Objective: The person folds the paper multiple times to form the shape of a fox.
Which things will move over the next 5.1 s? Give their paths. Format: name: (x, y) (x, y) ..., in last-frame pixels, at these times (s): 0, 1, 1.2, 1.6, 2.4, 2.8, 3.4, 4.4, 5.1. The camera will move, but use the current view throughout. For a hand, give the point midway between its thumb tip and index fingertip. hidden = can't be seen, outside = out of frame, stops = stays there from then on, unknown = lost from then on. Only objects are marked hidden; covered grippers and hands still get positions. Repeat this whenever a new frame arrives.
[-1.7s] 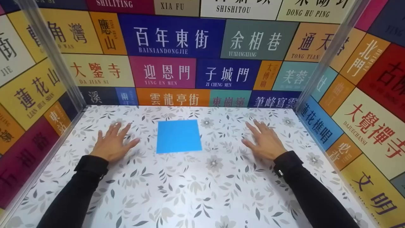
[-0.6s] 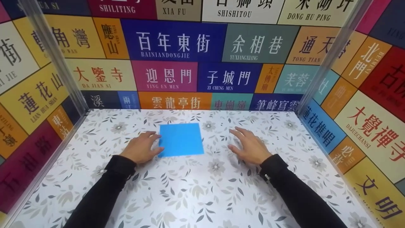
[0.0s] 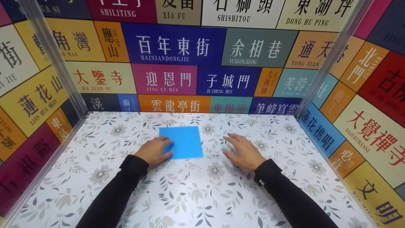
blue origami paper: (180, 142) (183, 144) (184, 145) (187, 148) (193, 155) (196, 158) (199, 162) (201, 166) (200, 170)
left hand: (177, 145) (180, 148) (180, 149) (183, 151) (188, 158) (191, 161) (192, 165) (194, 167) (194, 161)
right hand: (228, 141) (221, 145) (221, 145) (220, 146) (219, 150) (218, 152) (218, 159) (221, 164) (221, 169)

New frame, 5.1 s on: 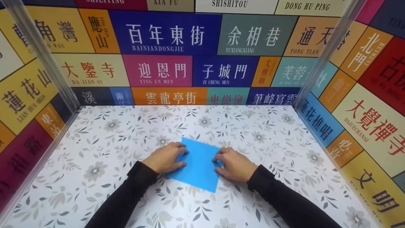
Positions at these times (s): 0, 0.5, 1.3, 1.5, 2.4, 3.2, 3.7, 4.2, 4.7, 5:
left hand: (191, 155) (191, 158) (191, 161) (192, 160) (184, 143) (187, 139) stops

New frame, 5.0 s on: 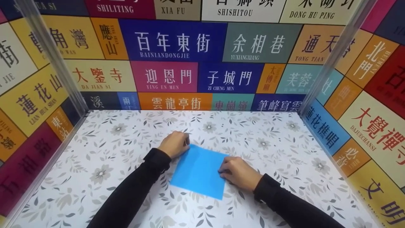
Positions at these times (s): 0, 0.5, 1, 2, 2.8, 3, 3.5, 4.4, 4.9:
blue origami paper: (202, 172) (202, 172) (202, 171) (203, 173) (209, 175) (211, 176) stops
left hand: (192, 143) (194, 139) (193, 142) (201, 155) (209, 168) (211, 170) (215, 176) (219, 184) (218, 186)

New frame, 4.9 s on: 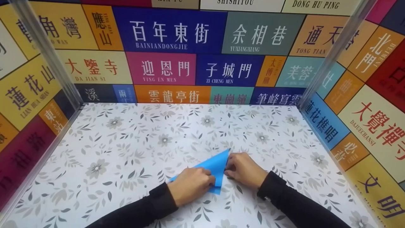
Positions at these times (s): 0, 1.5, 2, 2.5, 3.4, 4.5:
right hand: (229, 170) (222, 177) (221, 177) (222, 179) stops

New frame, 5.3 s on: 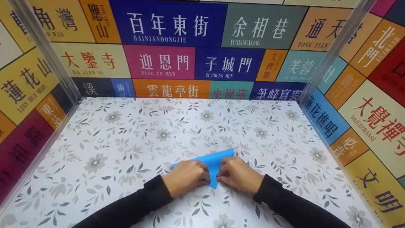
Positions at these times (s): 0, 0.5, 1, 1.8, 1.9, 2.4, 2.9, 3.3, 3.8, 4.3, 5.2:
right hand: (222, 176) (221, 176) (219, 157) (212, 152) (212, 152) (211, 150) (211, 149) (211, 149) (212, 149) (214, 149) (217, 147)

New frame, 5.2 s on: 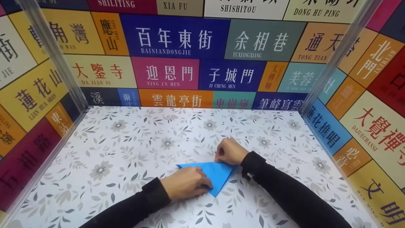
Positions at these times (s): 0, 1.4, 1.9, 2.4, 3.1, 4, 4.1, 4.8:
right hand: (221, 156) (230, 156) (232, 156) (236, 156) (240, 156) (248, 155) (247, 155) (240, 154)

